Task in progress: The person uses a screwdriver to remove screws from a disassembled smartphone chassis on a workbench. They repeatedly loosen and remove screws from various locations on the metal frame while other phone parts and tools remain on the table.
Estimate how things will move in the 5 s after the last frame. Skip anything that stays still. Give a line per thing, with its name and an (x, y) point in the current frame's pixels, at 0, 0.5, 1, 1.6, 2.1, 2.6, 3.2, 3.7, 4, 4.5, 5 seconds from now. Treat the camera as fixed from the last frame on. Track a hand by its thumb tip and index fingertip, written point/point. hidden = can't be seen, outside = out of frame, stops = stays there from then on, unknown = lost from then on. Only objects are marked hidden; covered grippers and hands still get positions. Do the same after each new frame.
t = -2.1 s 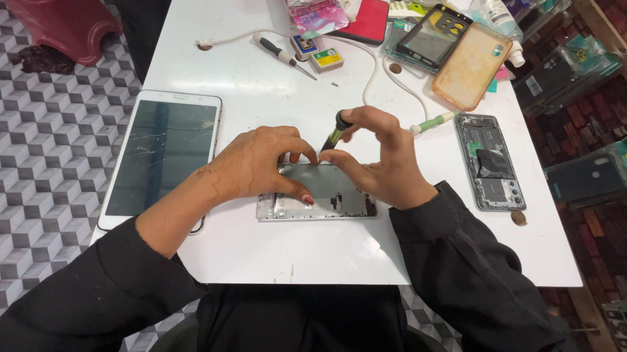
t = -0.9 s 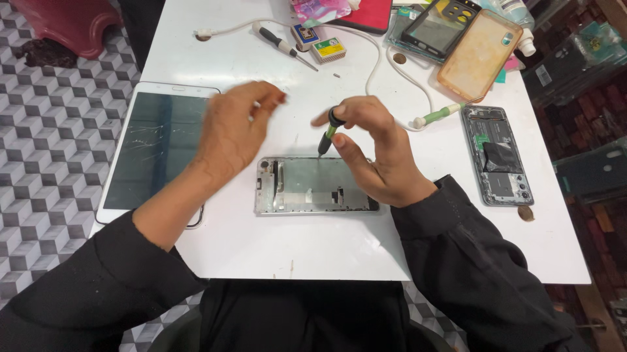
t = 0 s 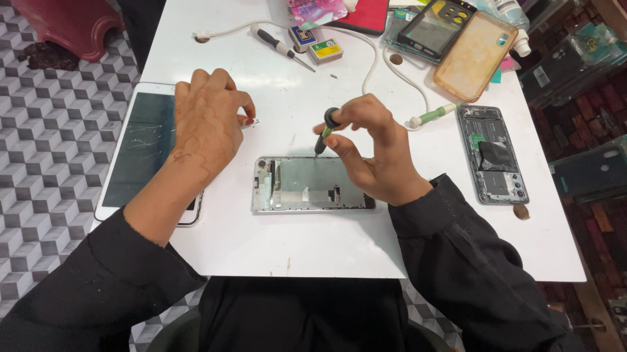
black and green precision screwdriver: (325, 133) (329, 133) (327, 134) (325, 133) (322, 135) (327, 134) (324, 141) (354, 109) (342, 132) (344, 143) (328, 150)
left hand: (243, 121)/(251, 120) (234, 118)/(263, 121) (240, 128)/(265, 132) (239, 127)/(265, 132) (247, 130)/(257, 125) (249, 134)/(255, 129) (252, 119)/(256, 115) (276, 118)/(269, 119) (304, 141)/(300, 137) (311, 151)/(309, 147) (313, 160)/(307, 156)
right hand: (325, 144)/(344, 116) (326, 142)/(346, 116) (333, 142)/(345, 116) (326, 139)/(340, 113) (322, 145)/(332, 118) (316, 150)/(342, 113) (314, 168)/(343, 127) (348, 115)/(375, 84) (332, 140)/(331, 102) (313, 152)/(314, 141) (317, 150)/(312, 140)

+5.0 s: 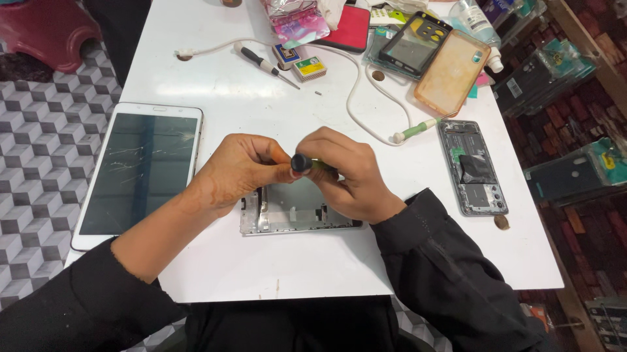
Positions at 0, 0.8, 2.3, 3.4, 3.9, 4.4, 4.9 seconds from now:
black and green precision screwdriver: (313, 166) (334, 124) (276, 212) (271, 211) (332, 181) (317, 150) (284, 187)
silver metal smartphone chassis: (301, 203) (300, 203) (289, 184) (287, 184) (285, 205) stops
left hand: (299, 175)/(294, 171) (280, 219)/(268, 178) (270, 179)/(252, 163) (274, 179)/(266, 155) (276, 197)/(269, 173) (275, 202)/(267, 174) (268, 220)/(266, 179)
right hand: (303, 167)/(298, 158) (321, 133)/(321, 131) (286, 209)/(267, 206) (289, 213)/(266, 206) (304, 176)/(304, 171) (291, 160)/(321, 110) (277, 205)/(301, 161)

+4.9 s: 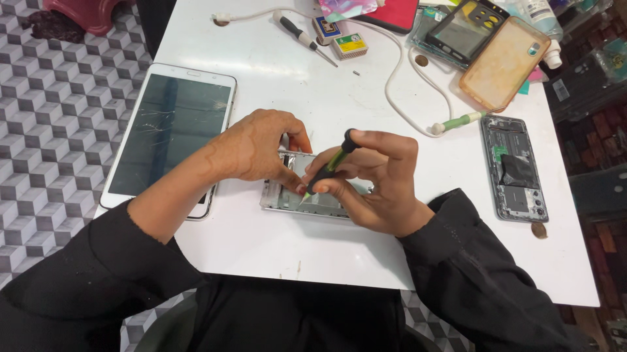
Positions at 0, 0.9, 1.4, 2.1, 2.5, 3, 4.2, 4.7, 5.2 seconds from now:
black and green precision screwdriver: (329, 166) (326, 170) (316, 188) (316, 200) (322, 204) (333, 179) (349, 180) (331, 206) (335, 199)
silver metal smartphone chassis: (324, 186) (326, 188) (329, 187) (336, 189) (337, 191) (337, 191) (352, 195) (360, 199) (352, 191)
left hand: (300, 200)/(299, 158) (298, 197)/(299, 155) (298, 195)/(300, 156) (299, 198)/(300, 155) (295, 120)/(277, 106) (251, 101)/(257, 98) (264, 109)/(276, 107) (291, 102)/(288, 104) (313, 166)/(310, 161)
right hand: (318, 184)/(354, 140) (314, 190)/(346, 144) (313, 215)/(334, 182) (301, 228)/(307, 182) (308, 228)/(338, 190) (325, 187)/(354, 162) (339, 176)/(368, 156) (321, 220)/(336, 199) (316, 221)/(313, 201)

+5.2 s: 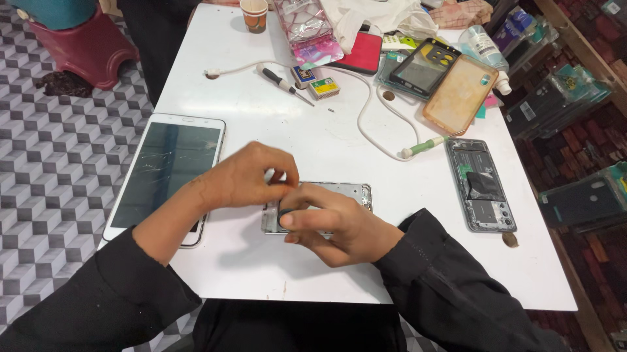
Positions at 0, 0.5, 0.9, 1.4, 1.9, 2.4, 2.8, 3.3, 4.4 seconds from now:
black and green precision screwdriver: (301, 216) (306, 211) (302, 203) (312, 212) (310, 208) (305, 207) (333, 183) (317, 197) (342, 179)
left hand: (291, 192)/(288, 187) (282, 208)/(286, 210) (283, 213)/(284, 211) (287, 216)/(283, 214) (286, 215)/(282, 211) (285, 211)/(282, 210) (294, 208)/(289, 204) (300, 185)/(296, 177) (303, 250)/(311, 213)
right hand: (290, 238)/(280, 218) (308, 212)/(314, 198) (308, 218)/(316, 199) (298, 238)/(323, 194) (306, 243)/(326, 195) (304, 220)/(316, 193) (325, 186)/(355, 160) (310, 203)/(304, 173) (329, 168)/(327, 167)

